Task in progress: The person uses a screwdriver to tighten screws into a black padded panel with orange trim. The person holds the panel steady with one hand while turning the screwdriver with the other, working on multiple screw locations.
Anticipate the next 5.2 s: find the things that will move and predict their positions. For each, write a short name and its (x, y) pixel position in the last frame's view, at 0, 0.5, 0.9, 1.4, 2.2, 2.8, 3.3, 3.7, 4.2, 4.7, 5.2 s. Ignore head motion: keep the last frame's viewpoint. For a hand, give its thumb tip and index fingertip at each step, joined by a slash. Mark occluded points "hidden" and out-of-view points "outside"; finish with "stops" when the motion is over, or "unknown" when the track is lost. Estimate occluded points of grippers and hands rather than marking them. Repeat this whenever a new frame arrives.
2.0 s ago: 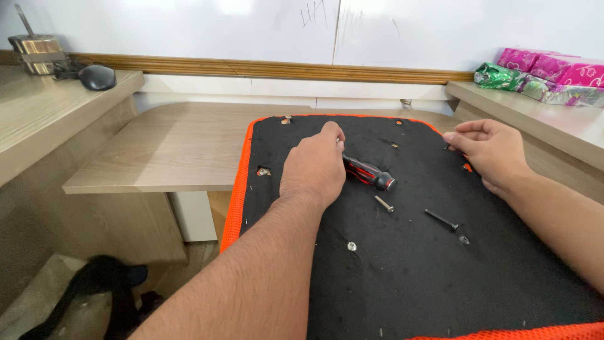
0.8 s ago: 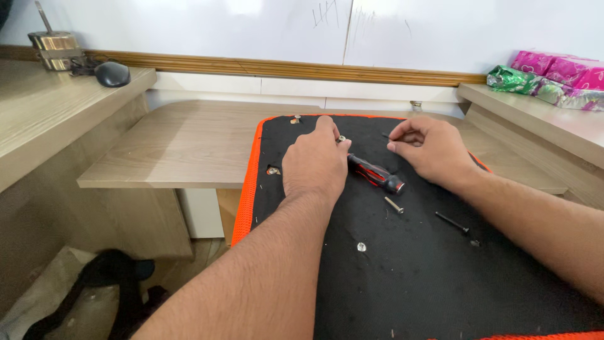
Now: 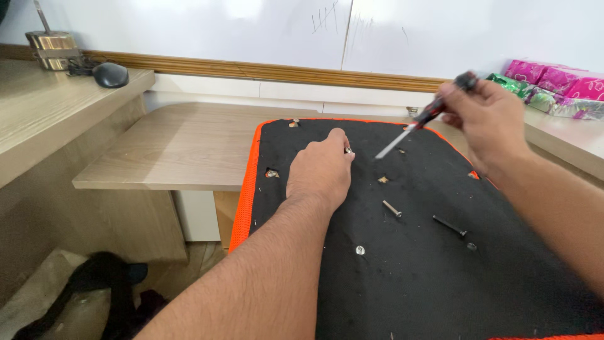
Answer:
red and black screwdriver: (432, 110) (524, 108) (519, 115) (516, 110) (512, 107) (507, 108) (511, 111) (509, 110) (505, 109) (505, 113) (509, 112)
silver screw: (348, 150) (360, 162) (363, 160) (361, 160) stops
left hand: (351, 153)/(342, 152) (361, 164)/(349, 163) (363, 166)/(354, 167) (360, 163)/(353, 166) stops
right hand: (448, 92)/(448, 92) (560, 71)/(530, 63) (582, 48)/(540, 78) (571, 41)/(527, 78) (542, 49)/(524, 65) (544, 39)/(518, 72) (535, 46)/(527, 74) (534, 51)/(521, 70) (541, 32)/(517, 72) (547, 45)/(522, 72) (566, 40)/(535, 68)

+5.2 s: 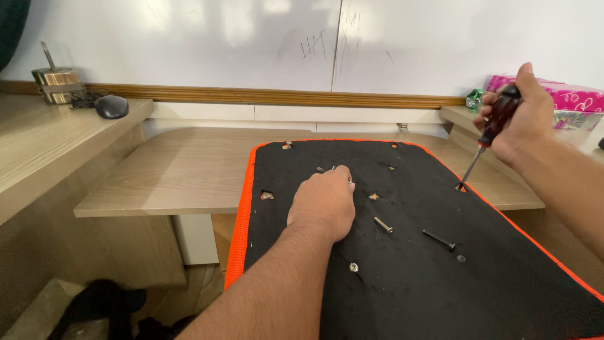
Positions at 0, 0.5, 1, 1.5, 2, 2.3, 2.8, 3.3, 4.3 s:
right hand: (536, 66)/(512, 91) (534, 63)/(500, 87) (534, 71)/(505, 91) (532, 70)/(499, 90) (531, 69)/(504, 90) (536, 70)/(503, 91) (542, 71)/(509, 90) (515, 86)/(496, 103) (474, 155)/(474, 151)

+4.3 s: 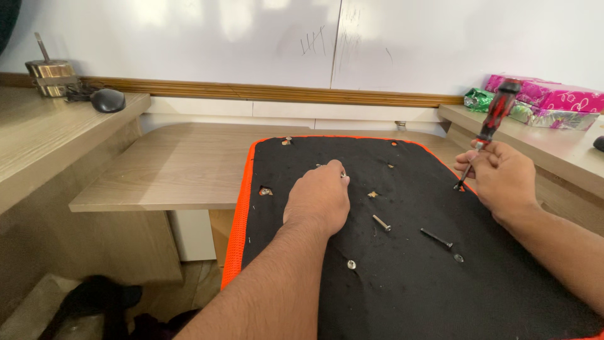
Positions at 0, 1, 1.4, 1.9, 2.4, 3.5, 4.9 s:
red and black screwdriver: (488, 130) (495, 129) (497, 130) (498, 130) (495, 127) (496, 128) (325, 160)
right hand: (472, 152)/(472, 147) (465, 153)/(473, 154) (470, 152)/(471, 156) (473, 155)/(472, 153) (471, 155)/(472, 151) (471, 158)/(473, 154) (451, 185)/(456, 178)

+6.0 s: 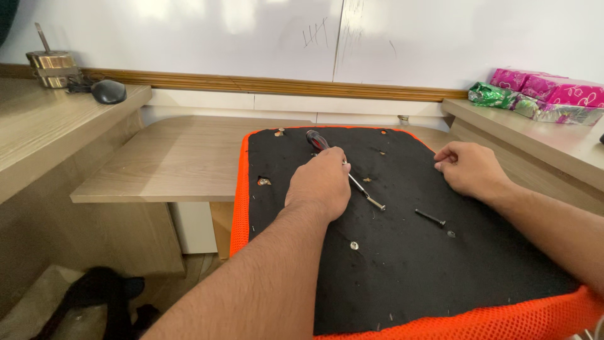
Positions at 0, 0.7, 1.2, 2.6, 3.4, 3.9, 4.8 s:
right hand: (438, 166)/(439, 159) (446, 170)/(447, 168) (446, 170)/(446, 165) (442, 171)/(449, 163) (441, 167)/(441, 162) (439, 169)/(451, 165) (441, 167)/(453, 158)

